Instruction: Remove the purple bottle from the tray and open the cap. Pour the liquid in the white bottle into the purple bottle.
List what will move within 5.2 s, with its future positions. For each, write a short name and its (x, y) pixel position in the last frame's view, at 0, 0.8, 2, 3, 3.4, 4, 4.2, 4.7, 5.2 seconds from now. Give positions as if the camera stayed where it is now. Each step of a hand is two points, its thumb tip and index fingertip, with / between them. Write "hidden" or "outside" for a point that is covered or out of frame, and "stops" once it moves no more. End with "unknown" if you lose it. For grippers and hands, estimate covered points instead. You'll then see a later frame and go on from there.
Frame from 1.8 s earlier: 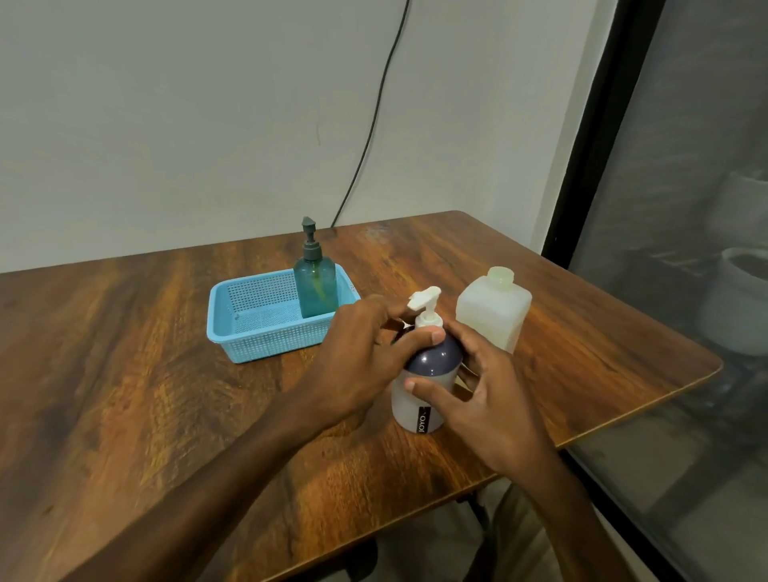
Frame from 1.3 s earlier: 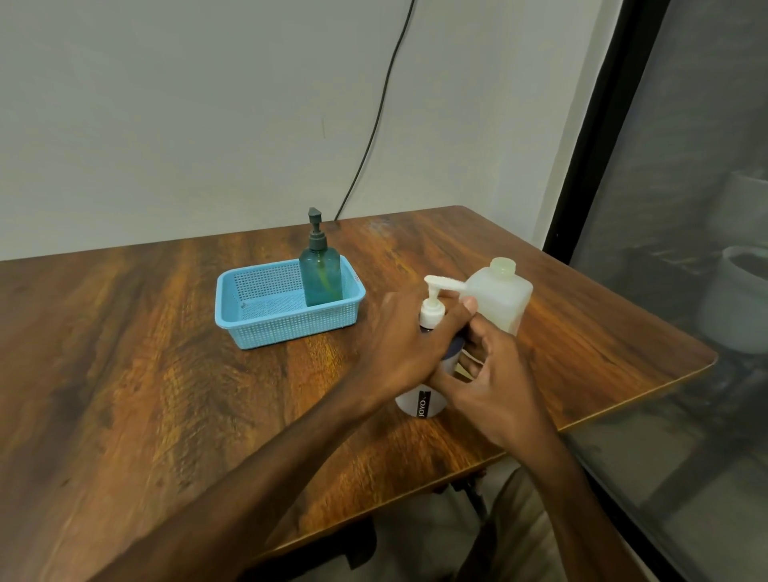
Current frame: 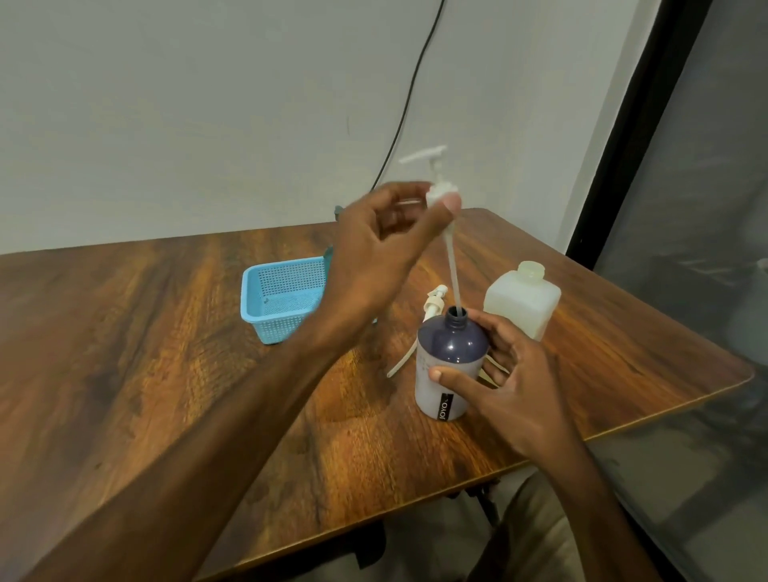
purple and white bottle: (449, 366) (449, 366) (447, 367) (451, 377) (454, 383) (453, 382) (456, 381) stops
white rectangular bottle: (518, 311) (518, 311) (518, 311) (567, 340) (571, 342) (573, 342) (574, 334) (582, 321) (581, 316)
white pump head with straight tube: (443, 204) hidden (422, 304) stops
left hand: (446, 205)/(436, 192) (439, 288)/(421, 268) (471, 380)/(446, 306) (490, 390)/(464, 316) (494, 397)/(473, 323) (491, 397)/(468, 320) (496, 396)/(473, 324) stops
right hand: (435, 376)/(462, 314) (434, 378)/(462, 316) (547, 335)/(592, 306) (548, 375)/(580, 322) (560, 377)/(585, 317) (544, 372)/(584, 319) (572, 376)/(593, 307) (581, 357)/(583, 287) (588, 349)/(582, 281)

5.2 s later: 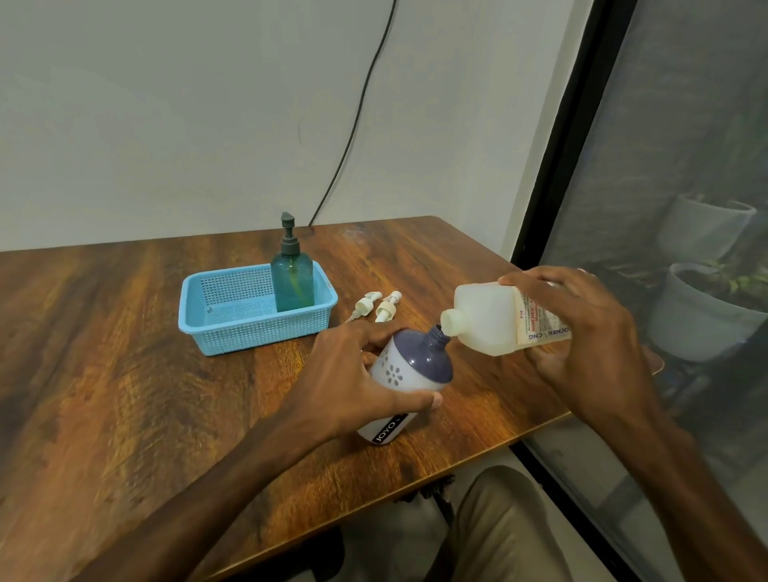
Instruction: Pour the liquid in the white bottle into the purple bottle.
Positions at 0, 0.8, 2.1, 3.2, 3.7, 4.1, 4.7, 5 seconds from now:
white rectangular bottle: (511, 317) (512, 314) (511, 309) (508, 307) (508, 306) (505, 302) (503, 299) (502, 296)
right hand: (521, 347)/(515, 284) (518, 344)/(511, 282) (516, 339)/(509, 278) (516, 332)/(505, 271) (519, 330)/(504, 269) (515, 327)/(504, 268) stops

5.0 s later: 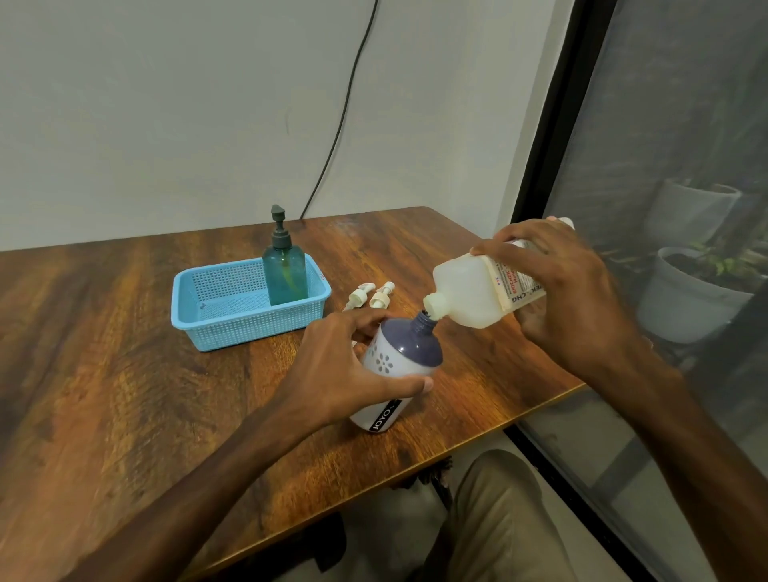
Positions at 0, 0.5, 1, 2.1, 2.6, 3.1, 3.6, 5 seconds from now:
purple and white bottle: (396, 372) (394, 371) (393, 371) (392, 371) (389, 372) (385, 371) stops
white rectangular bottle: (492, 282) (486, 278) (485, 273) (480, 261) (469, 252) (452, 239) (437, 234) (423, 231)
left hand: (427, 383)/(405, 315) (427, 382)/(405, 319) (426, 382)/(406, 316) (426, 380)/(401, 317) (422, 382)/(398, 318) (418, 381)/(393, 319) (414, 379)/(388, 316) (412, 383)/(385, 315)
right hand: (504, 309)/(489, 252) (503, 305)/(484, 250) (509, 301)/(479, 246) (501, 291)/(465, 240) (489, 285)/(450, 234) (479, 274)/(434, 231) (470, 271)/(423, 229) (458, 276)/(408, 225)

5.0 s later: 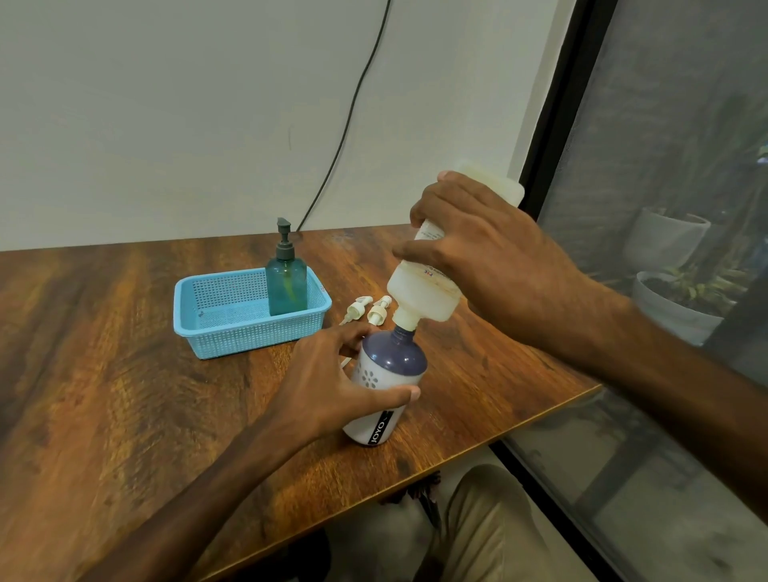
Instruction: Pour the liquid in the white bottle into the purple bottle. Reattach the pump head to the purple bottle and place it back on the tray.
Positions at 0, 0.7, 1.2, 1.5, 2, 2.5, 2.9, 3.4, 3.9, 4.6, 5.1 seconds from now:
purple and white bottle: (384, 385) (382, 387) (375, 392) (372, 392) (357, 383) (346, 384) stops
white rectangular bottle: (445, 253) (457, 282) (469, 328) (444, 317) stops
white pump head with curved tube: (377, 314) (377, 314) (377, 314) (377, 314) (374, 319) (369, 315) (367, 313) (379, 217) (389, 121) (317, 303) (308, 290)
left hand: (416, 394)/(388, 328) (415, 396)/(387, 340) (404, 409)/(373, 342) (399, 419)/(364, 346) (383, 403)/(347, 336) (372, 401)/(337, 334) stops
right hand: (460, 293)/(415, 244) (479, 295)/(433, 249) (448, 356)/(484, 310) (448, 355)/(494, 307) (378, 321)/(372, 317) (370, 299)/(380, 296) (370, 295)/(379, 294) (383, 201)/(410, 188) (397, 100)/(429, 94) (339, 318)/(370, 299) (339, 305)/(376, 269)

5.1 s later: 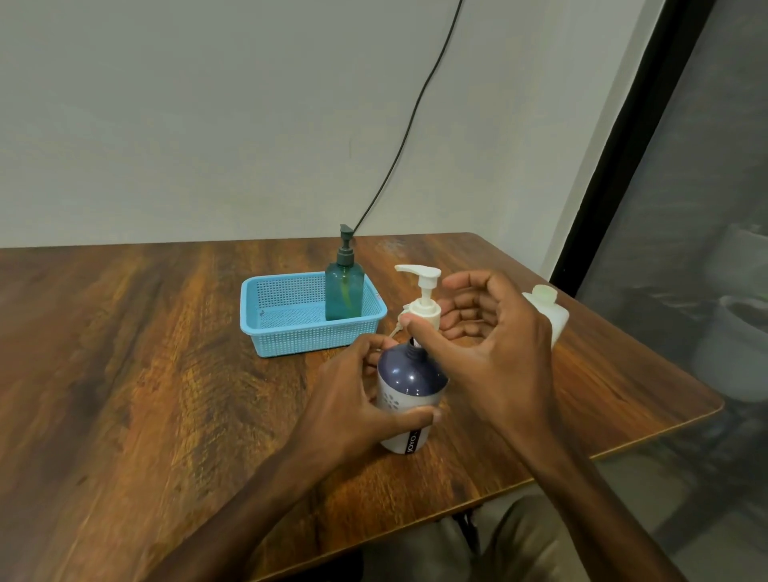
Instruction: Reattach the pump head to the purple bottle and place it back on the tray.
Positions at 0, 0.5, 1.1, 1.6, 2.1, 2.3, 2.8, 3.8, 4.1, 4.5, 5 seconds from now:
white pump head with straight tube: (406, 320) (406, 320) (406, 320) (403, 323) (434, 233) (446, 197) (414, 301) (422, 341) (423, 339) (425, 334) (424, 341)
white pump head with curved tube: (422, 314) (493, 173) (436, 325) (448, 327) stops
left hand: (438, 416)/(401, 346) (440, 419)/(400, 344) (439, 418)/(401, 346) (437, 415)/(402, 346) (436, 416)/(400, 345) (436, 416)/(401, 348) (434, 416)/(401, 353) (425, 361)/(421, 329) (422, 353)/(429, 329) (441, 347)/(417, 317) (418, 351)/(427, 326)
right hand: (408, 318)/(446, 283) (472, 157)/(490, 162) (433, 308)/(437, 293) (410, 307)/(413, 312) (431, 224)/(449, 209) (448, 184)/(469, 168) (411, 308)/(436, 276) (398, 381)/(425, 336) (398, 380)/(426, 337) (399, 381)/(424, 338) (397, 380)/(427, 332)

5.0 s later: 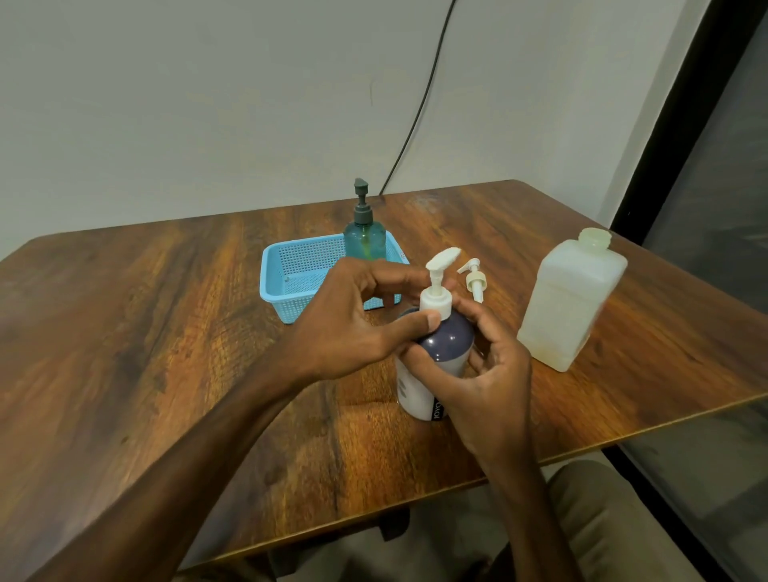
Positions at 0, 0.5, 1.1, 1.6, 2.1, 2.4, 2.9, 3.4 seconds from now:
purple and white bottle: (432, 364) (431, 363) (431, 364) (432, 365) (431, 365) (432, 363) (431, 365) (419, 342)
white pump head with straight tube: (436, 301) (435, 302) (434, 305) (435, 306) (434, 303) (434, 303) (436, 303) (427, 273)
left hand: (435, 313)/(445, 285) (442, 311)/(439, 280) (438, 318)/(430, 252) (431, 320)/(430, 254) (446, 311)/(434, 258) (454, 316)/(447, 295) (445, 317)/(450, 306) (408, 396)/(401, 302)
right hand: (410, 346)/(447, 291) (411, 346)/(446, 291) (411, 347)/(446, 291) (409, 348)/(448, 291) (411, 346)/(448, 292) (411, 350)/(449, 290) (411, 354)/(445, 292) (398, 348)/(440, 273)

